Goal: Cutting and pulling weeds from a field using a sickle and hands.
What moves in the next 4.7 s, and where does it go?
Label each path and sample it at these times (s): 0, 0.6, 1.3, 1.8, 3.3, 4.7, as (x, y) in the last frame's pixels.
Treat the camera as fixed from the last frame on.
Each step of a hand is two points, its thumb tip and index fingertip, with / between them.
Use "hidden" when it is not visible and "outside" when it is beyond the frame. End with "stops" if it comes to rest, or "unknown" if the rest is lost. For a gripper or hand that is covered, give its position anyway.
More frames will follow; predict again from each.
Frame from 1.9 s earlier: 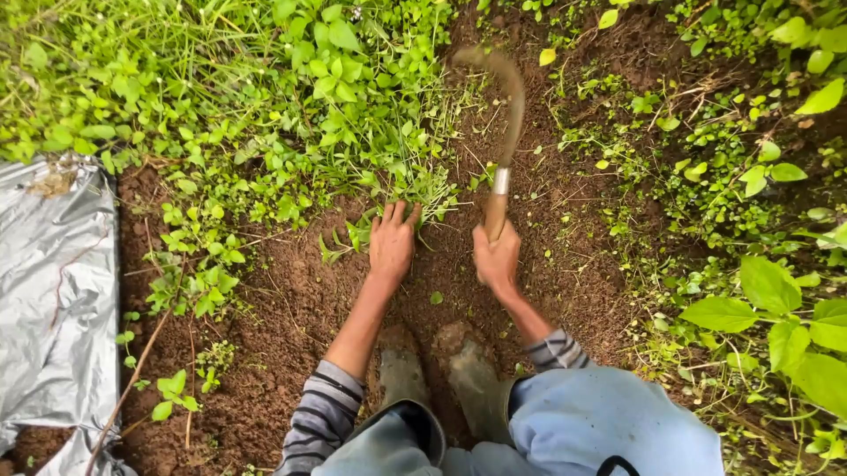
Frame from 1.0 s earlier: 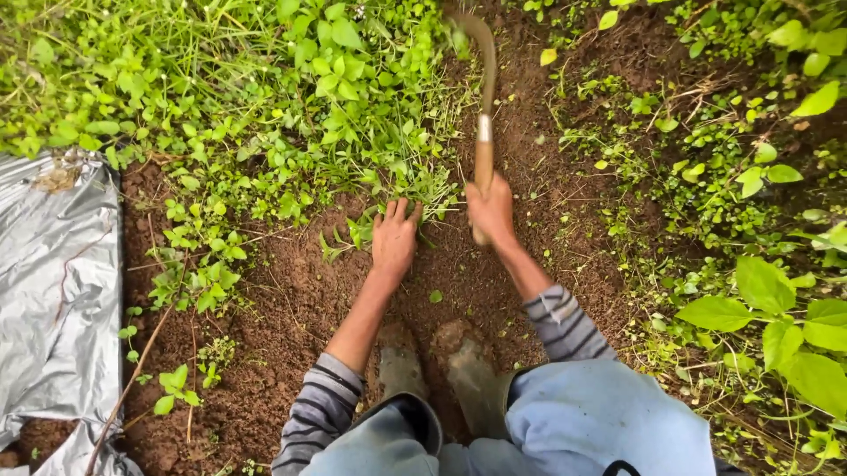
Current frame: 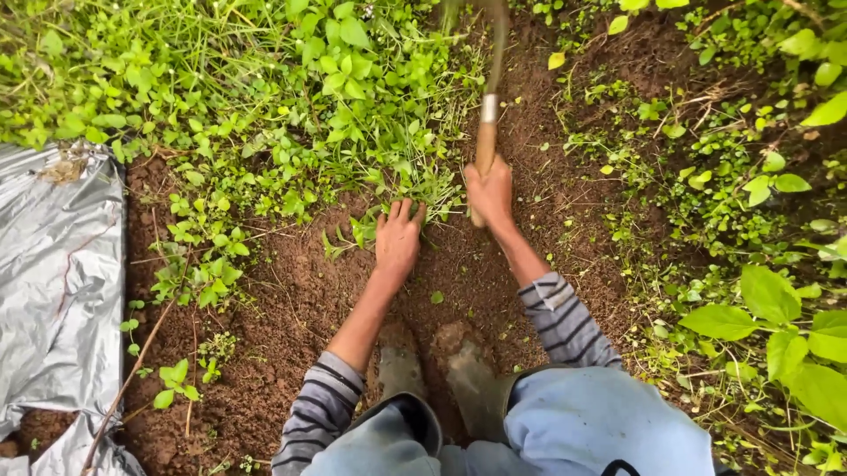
sickle with wooden handle: (490, 103) (502, 89) (508, 110) (499, 151) (497, 207) (496, 94)
right hand: (470, 166)/(470, 166) (472, 146)/(474, 145) (475, 165)/(475, 166) (474, 209)/(476, 212) (473, 264)/(474, 268) (475, 165)/(478, 164)

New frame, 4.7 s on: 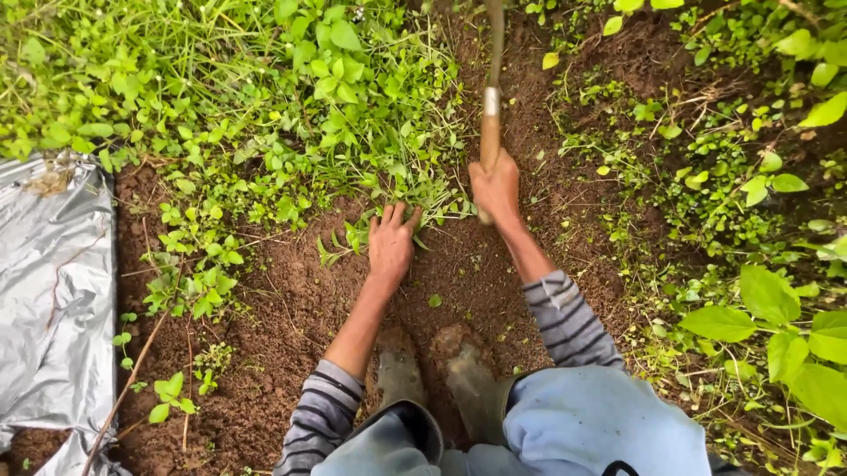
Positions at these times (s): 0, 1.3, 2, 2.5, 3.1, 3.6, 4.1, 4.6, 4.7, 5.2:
sickle with wooden handle: (492, 97) (499, 157) (495, 194) (478, 222) (498, 217) (514, 194) (520, 139) (472, 174) (492, 175) (491, 120)
bunch of cut green weeds: (401, 188) (401, 188) (392, 189) (392, 178) (349, 193) (361, 203) stops
left hand: (405, 229)/(418, 217) (407, 230)/(418, 218) (398, 218)/(412, 213) (413, 177)/(453, 139) (371, 209)/(385, 206) (384, 220)/(400, 198) (387, 227)/(402, 199) stops
right hand: (471, 168)/(475, 168) (469, 220)/(468, 224) (478, 262)/(474, 269) (479, 279)/(481, 280) (485, 271)/(490, 281) (488, 244)/(486, 256) (478, 188)/(475, 192) (457, 230)/(454, 238) (466, 225)/(461, 234) (455, 176)/(454, 178)

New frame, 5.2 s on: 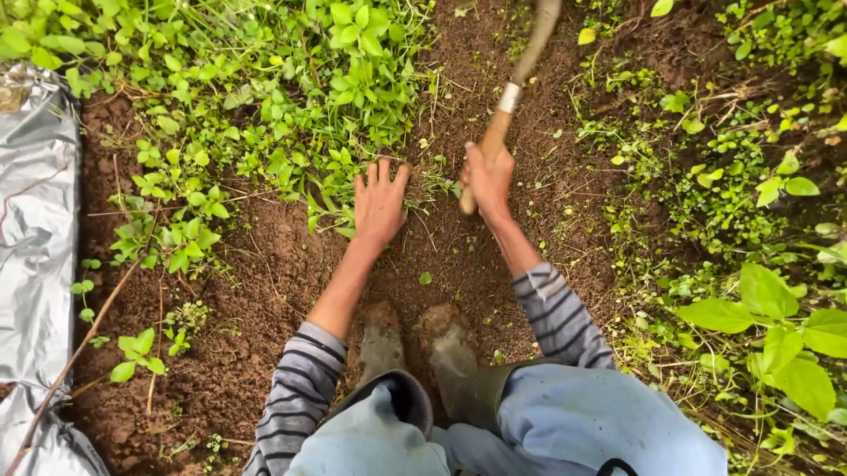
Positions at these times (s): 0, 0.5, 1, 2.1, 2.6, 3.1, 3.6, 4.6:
sickle with wooden handle: (512, 93) (478, 137) (504, 168) (499, 199) (574, 175) (561, 143) (522, 178) (514, 167)
bunch of cut green weeds: (355, 172) (355, 172) (355, 172) (355, 172) (355, 172) (355, 172) (355, 172) (376, 183)
left hand: (383, 203)/(405, 172) (383, 203)/(406, 171) (385, 203)/(405, 171) (388, 205)/(407, 174) (386, 205)/(406, 174) (388, 204)/(408, 172) (387, 202)/(409, 172) (410, 198)/(442, 169)
right hand: (468, 148)/(466, 151) (459, 197)/(458, 202) (474, 224)/(473, 235) (480, 252)/(481, 258) (527, 210)/(524, 215) (516, 182)/(516, 187) (495, 230)/(493, 232) (485, 230)/(483, 233)

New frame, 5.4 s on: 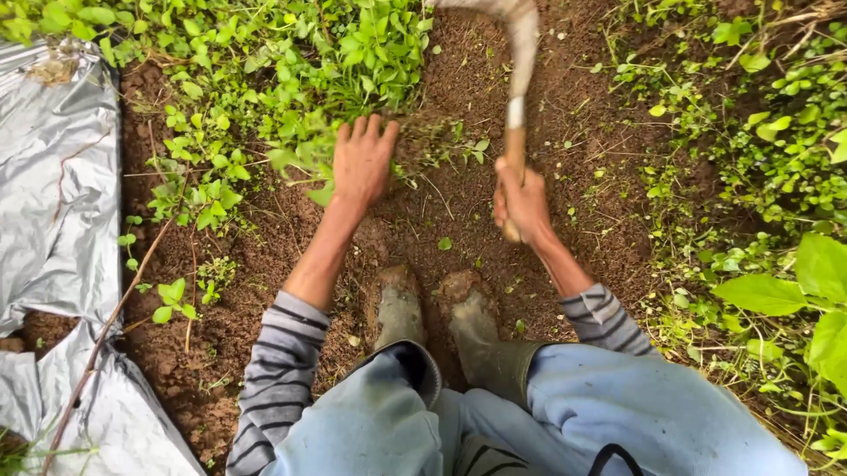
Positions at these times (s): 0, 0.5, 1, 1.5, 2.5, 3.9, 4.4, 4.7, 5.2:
sickle with wooden handle: (516, 106) (474, 145) (511, 111) (444, 192) (426, 182) (429, 150) (454, 130) (408, 107) (359, 78)
bunch of cut green weeds: (337, 143) (347, 155) (355, 165) (353, 164) (339, 161) (338, 180) (348, 169) (352, 173) (347, 176)
left hand: (372, 152)/(390, 130) (369, 197)/(382, 154) (367, 203)/(385, 165) (361, 202)/(380, 162) (343, 199)/(355, 147) (341, 220)/(336, 166) (337, 191)/(351, 134) (349, 196)/(357, 149) (345, 202)/(351, 159)
right hand: (500, 161)/(493, 185) (483, 212)/(488, 220) (483, 184)/(482, 187) (467, 253)/(468, 254) (451, 246)/(451, 248) (443, 222)/(445, 223) (450, 206)/(450, 208) (425, 177)/(424, 178) (402, 145)/(400, 139)

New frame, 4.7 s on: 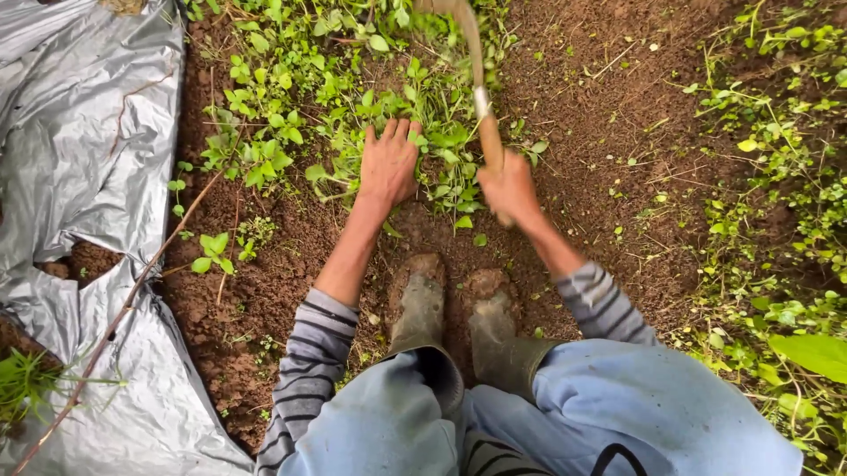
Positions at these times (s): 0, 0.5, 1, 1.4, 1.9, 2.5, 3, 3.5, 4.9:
sickle with wooden handle: (480, 95) (436, 56) (472, 70) (490, 180) (491, 83) outside (518, 88) (500, 187) (637, 108)
bunch of cut green weeds: (404, 152) (399, 154) (404, 158) (396, 145) (420, 169) (415, 160) (414, 160) (413, 154) (465, 202)
left hand: (398, 175)/(415, 128) (394, 181)/(409, 139) (400, 188)/(422, 146) (381, 144)/(394, 71) (441, 192)/(437, 131) (409, 187)/(414, 133) (407, 185)/(423, 130) (404, 114)/(419, 70) (473, 237)/(494, 154)
right hand: (483, 170)/(481, 171) (465, 133)/(465, 127) (477, 154)/(483, 139) (514, 249)/(518, 244) (505, 152)/(507, 96) (475, 75)/(482, 53) (511, 171)/(520, 151) (526, 254)/(532, 248) (596, 189)/(603, 193)

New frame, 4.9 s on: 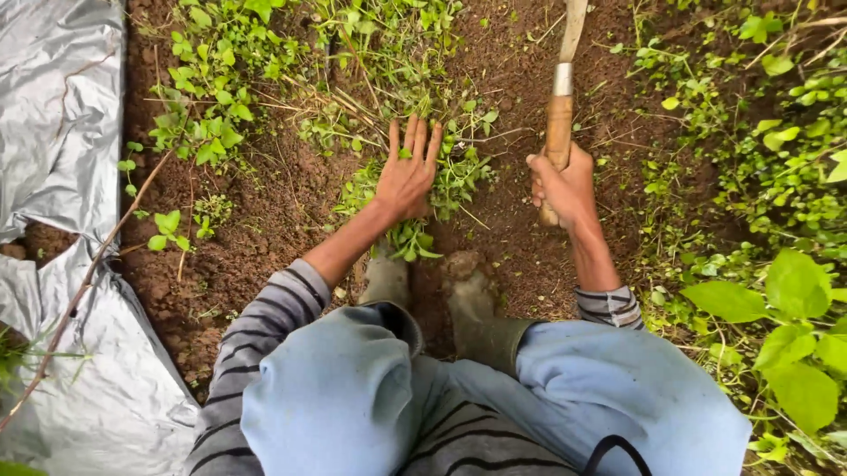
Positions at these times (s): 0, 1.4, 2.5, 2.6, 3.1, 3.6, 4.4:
sickle with wooden handle: (564, 77) (500, 120) (515, 48) (516, 34) (478, 46) outside (448, 22)
bunch of cut green weeds: (414, 175) (366, 175) (364, 170) stops
left hand: (425, 209)/(439, 127) (360, 172)/(398, 146) (364, 161)/(397, 141) (364, 160)/(397, 142) (361, 160)/(400, 138) (362, 159)/(400, 137) (370, 157)/(397, 138)
right hand: (530, 157)/(537, 161) (494, 194)/(494, 190) (502, 101)/(486, 132) (500, 88)/(486, 121) (488, 97)/(479, 131) (505, 43)/(489, 70) (472, 62)/(466, 99)

